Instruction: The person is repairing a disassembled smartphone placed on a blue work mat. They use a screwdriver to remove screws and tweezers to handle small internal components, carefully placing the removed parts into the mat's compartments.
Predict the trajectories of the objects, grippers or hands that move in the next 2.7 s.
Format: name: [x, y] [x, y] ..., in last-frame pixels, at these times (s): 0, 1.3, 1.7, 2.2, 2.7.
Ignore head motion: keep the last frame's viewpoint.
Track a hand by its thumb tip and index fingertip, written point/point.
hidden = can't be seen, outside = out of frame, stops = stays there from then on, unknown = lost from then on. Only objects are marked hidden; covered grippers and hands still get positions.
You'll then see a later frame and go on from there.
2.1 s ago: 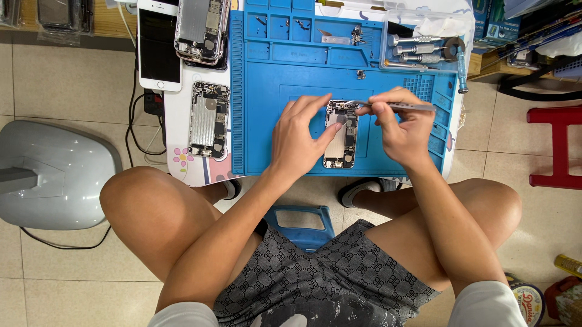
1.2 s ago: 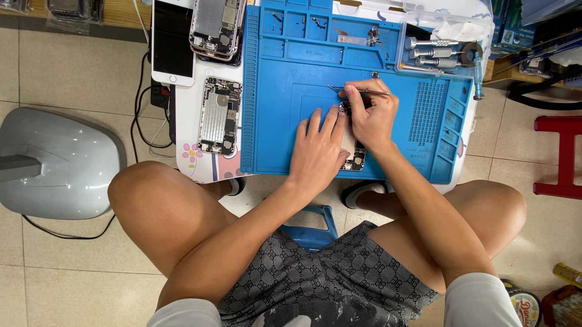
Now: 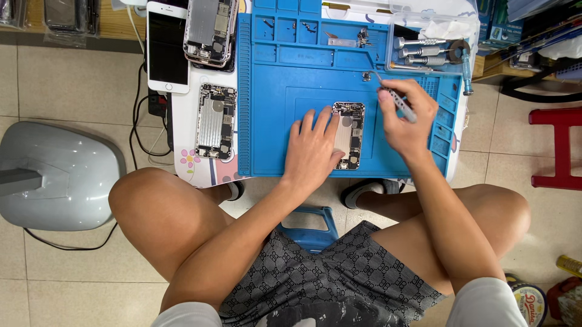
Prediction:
silver curved tweezers: [395, 96] [405, 106] [405, 106] [405, 106] hidden
blue precision screwdriver: [467, 70] [469, 71] [475, 72] [454, 77] [386, 96]
left hand: [341, 155]/[336, 118] [348, 145]/[340, 114] stops
right hand: [381, 87]/[382, 83] [455, 84]/[468, 70] [475, 74]/[476, 67] [482, 71]/[471, 71] [371, 90]/[393, 87]

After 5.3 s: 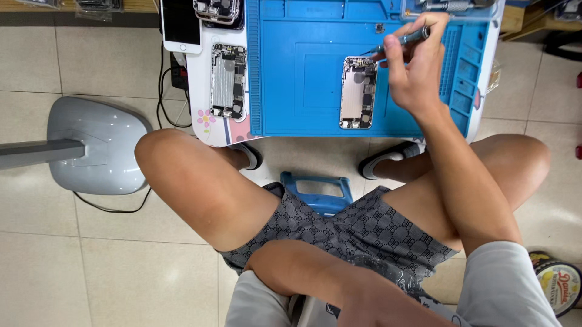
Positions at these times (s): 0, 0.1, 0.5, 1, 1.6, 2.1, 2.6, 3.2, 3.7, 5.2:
blue precision screwdriver: [398, 42] [398, 41] [395, 41] [397, 33] [403, 26] [422, 27] [397, 47] [382, 49] stops
right hand: [386, 37]/[409, 33] [387, 36]/[410, 31] [382, 38]/[402, 35] [383, 28]/[404, 22] [406, 14]/[411, 15] [411, 21]/[411, 21] [382, 43]/[384, 46] [368, 48]/[373, 48] [369, 46]/[373, 47] [363, 49]/[370, 49]

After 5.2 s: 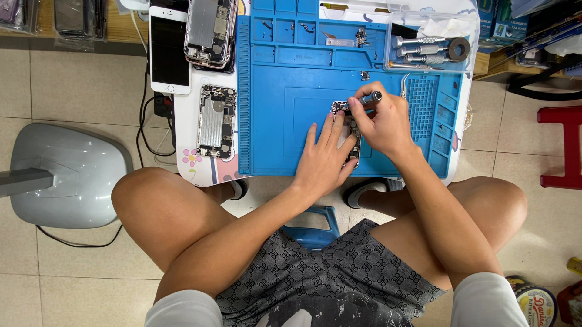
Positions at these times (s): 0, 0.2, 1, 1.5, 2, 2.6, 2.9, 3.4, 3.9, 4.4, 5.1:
blue precision screwdriver: [366, 100] [360, 101] [355, 97] [359, 97] [359, 98] [359, 99] [359, 99] [356, 103] [358, 99] [386, 98] [393, 102]
left hand: [357, 160]/[352, 138] [358, 160]/[353, 138] [358, 159]/[353, 137] [357, 160]/[353, 137] [358, 160]/[353, 137] [358, 160]/[353, 137] [358, 159]/[353, 138] [358, 160]/[353, 137] [358, 160]/[353, 137] [354, 158]/[351, 136] [354, 119]/[355, 111]
right hand: [350, 98]/[357, 99] [344, 99]/[354, 97] [350, 91]/[348, 83] [352, 90]/[350, 84] [352, 90]/[348, 83] [354, 92]/[348, 83] [353, 91]/[348, 84] [348, 94]/[347, 85] [352, 101]/[353, 89] [377, 94]/[390, 83] [384, 96]/[397, 93]

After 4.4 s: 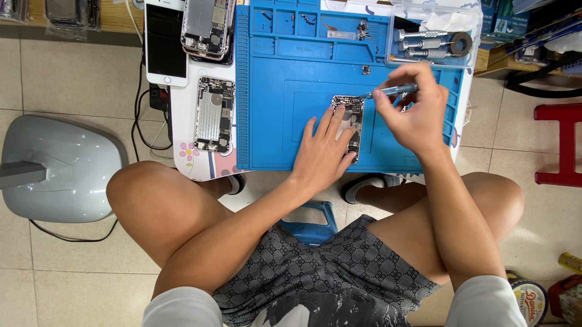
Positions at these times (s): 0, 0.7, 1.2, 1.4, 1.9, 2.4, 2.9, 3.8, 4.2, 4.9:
silver curved tweezers: [409, 76] [409, 76] [409, 76] [409, 76] [409, 76] [409, 76] [416, 91] [409, 99] [451, 96] [432, 107]
blue precision screwdriver: [389, 92] [395, 96] [392, 98] [398, 97] [484, 52] [470, 59] stops
left hand: [353, 154]/[350, 131] [355, 114]/[356, 106] [349, 108]/[352, 105] [348, 108]/[351, 106] [348, 107]/[349, 108] [338, 93]/[339, 93] [340, 94]/[343, 95] [334, 89]/[338, 89] [349, 108]/[352, 107] [352, 111]/[354, 112]
right hand: [378, 88]/[392, 77] [386, 90]/[399, 88] [384, 92]/[398, 89] [389, 85]/[399, 84] [485, 52]/[491, 43] [470, 63]/[475, 58] [401, 98]/[403, 82] [392, 91]/[398, 88] [415, 91]/[398, 95] [383, 109]/[390, 110]

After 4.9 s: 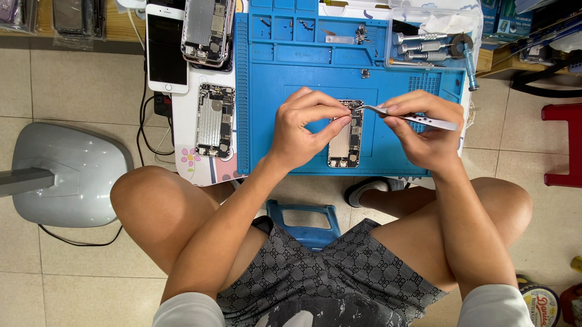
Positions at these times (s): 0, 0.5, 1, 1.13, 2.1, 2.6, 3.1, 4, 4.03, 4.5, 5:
silver curved tweezers: [411, 118] [409, 125] [404, 124] [402, 125] [381, 97] [342, 90] [341, 90] [386, 89] [389, 90] [398, 113] [400, 116]
left hand: [348, 117]/[350, 118] [348, 116]/[352, 118] [348, 116]/[352, 118] [348, 115]/[352, 117] [334, 131]/[333, 113] [337, 143]/[334, 124] [337, 143]/[335, 123] [339, 143]/[336, 122] [339, 143]/[336, 122] [349, 145]/[340, 116] [348, 148]/[338, 116]
right hand: [380, 114]/[387, 115] [373, 118]/[379, 123] [372, 118]/[376, 124] [371, 118]/[375, 125] [363, 90]/[365, 89] [334, 85]/[334, 83] [331, 86]/[332, 84] [371, 82]/[371, 80] [375, 83]/[375, 81] [395, 110]/[387, 105] [398, 118]/[394, 114]

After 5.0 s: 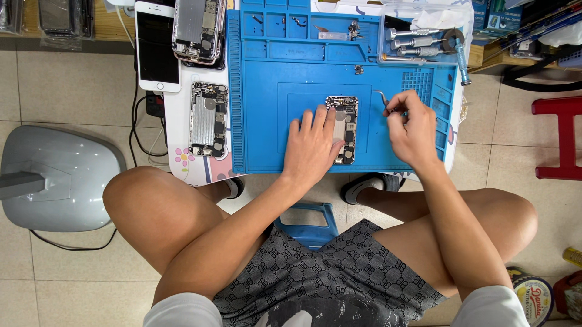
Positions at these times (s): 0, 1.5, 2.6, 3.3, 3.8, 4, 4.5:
silver curved tweezers: [393, 111] [352, 119] [392, 102] [385, 112] stops
blue precision screwdriver: [461, 61] [461, 61] [461, 61] [461, 61] [460, 63] [463, 60] [411, 74]
right hand: [391, 114]/[387, 109] [344, 114]/[345, 111] [388, 96]/[389, 94] [430, 71]/[440, 70] [453, 75]/[466, 60] [463, 69]/[468, 58] [426, 69]/[423, 68]

